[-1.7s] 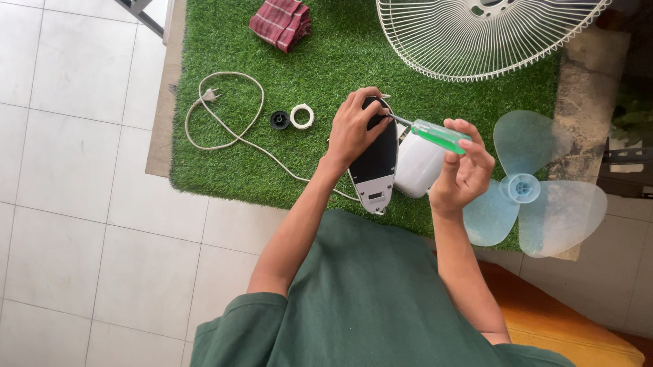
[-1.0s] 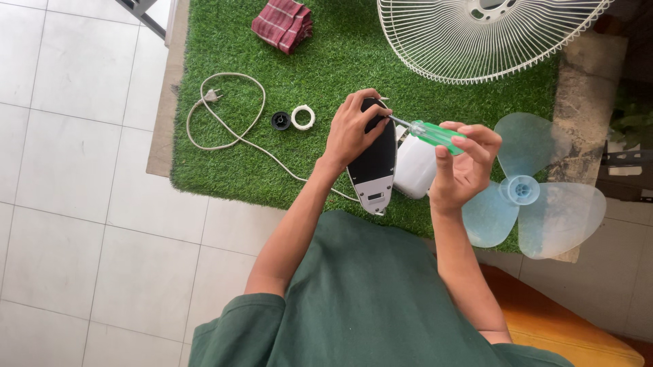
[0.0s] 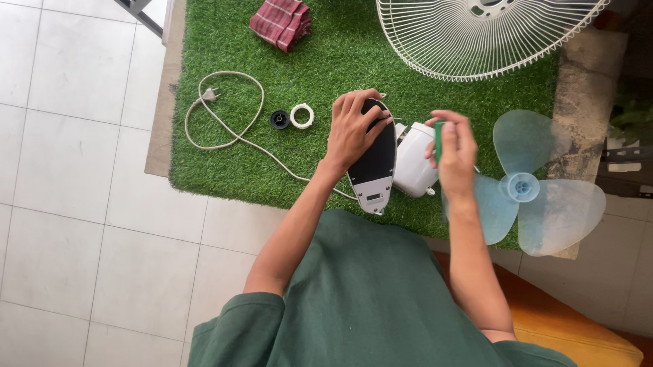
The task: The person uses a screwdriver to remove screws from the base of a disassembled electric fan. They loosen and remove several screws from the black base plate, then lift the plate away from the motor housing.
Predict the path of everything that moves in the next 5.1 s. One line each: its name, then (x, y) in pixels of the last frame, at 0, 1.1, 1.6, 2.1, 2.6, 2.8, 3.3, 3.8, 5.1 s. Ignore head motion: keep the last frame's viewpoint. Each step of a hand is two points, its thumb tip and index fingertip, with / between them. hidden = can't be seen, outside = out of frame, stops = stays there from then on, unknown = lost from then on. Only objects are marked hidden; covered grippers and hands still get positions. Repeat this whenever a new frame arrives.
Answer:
green-handled screwdriver: (438, 141) (394, 155) stops
right hand: (444, 124)/(433, 118) (373, 155)/(382, 145) stops

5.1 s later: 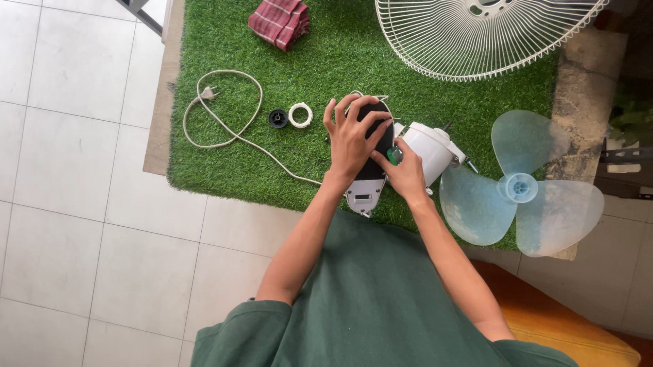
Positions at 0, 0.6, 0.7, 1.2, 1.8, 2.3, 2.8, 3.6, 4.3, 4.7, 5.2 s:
green-handled screwdriver: (394, 156) (395, 155) (395, 155) (395, 156) (396, 156) (395, 156) (403, 155) (404, 158) (405, 162) (404, 173) (403, 173)
small screw: hidden hidden hidden hidden hidden (383, 104) (317, 125) (318, 148) hidden hidden hidden
left hand: (387, 125)/(386, 118) (389, 125)/(383, 119) (390, 124)/(381, 120) (392, 123)/(389, 115) (388, 124)/(387, 119) (382, 110)/(375, 106) (317, 126)/(312, 124) (322, 152)/(317, 145) (363, 124)/(358, 101) (374, 140)/(352, 105) (390, 159)/(349, 104)
right hand: (372, 154)/(385, 143) (371, 153)/(387, 146) (371, 154)/(386, 147) (371, 154)/(387, 144) (373, 153)/(388, 142) (373, 152)/(390, 142) (379, 150)/(394, 144) (382, 151)/(393, 145) (389, 148)/(389, 143) (398, 146)/(391, 153) (397, 148)/(390, 159)

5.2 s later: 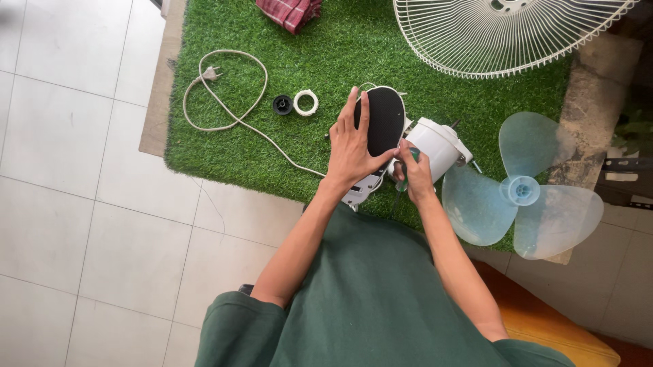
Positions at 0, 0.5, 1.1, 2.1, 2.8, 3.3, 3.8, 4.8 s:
green-handled screwdriver: (408, 168) (399, 168) (371, 162) (395, 163) (405, 162) (407, 157) (412, 157) (408, 170)
white fan base housing: (373, 160) (359, 158) (335, 160) (354, 158) (363, 158) (366, 153) (371, 150) (369, 158)
black oval base plate: (382, 126) (360, 129) (322, 142) (349, 143) (358, 144) (361, 136) (366, 138) (362, 156)
left hand: (397, 153)/(361, 93) (385, 153)/(331, 104) (350, 155)/(290, 120) (332, 128)/(322, 124) (338, 129)/(332, 125) (342, 116)/(336, 112) (347, 121)/(342, 119) (350, 146)/(344, 136)
right hand: (405, 142)/(396, 153) (393, 143)/(381, 142) (348, 157)/(349, 137) (377, 153)/(375, 138) (389, 152)/(385, 139) (393, 146)/(388, 136) (399, 145)/(394, 135) (394, 159)/(390, 147)

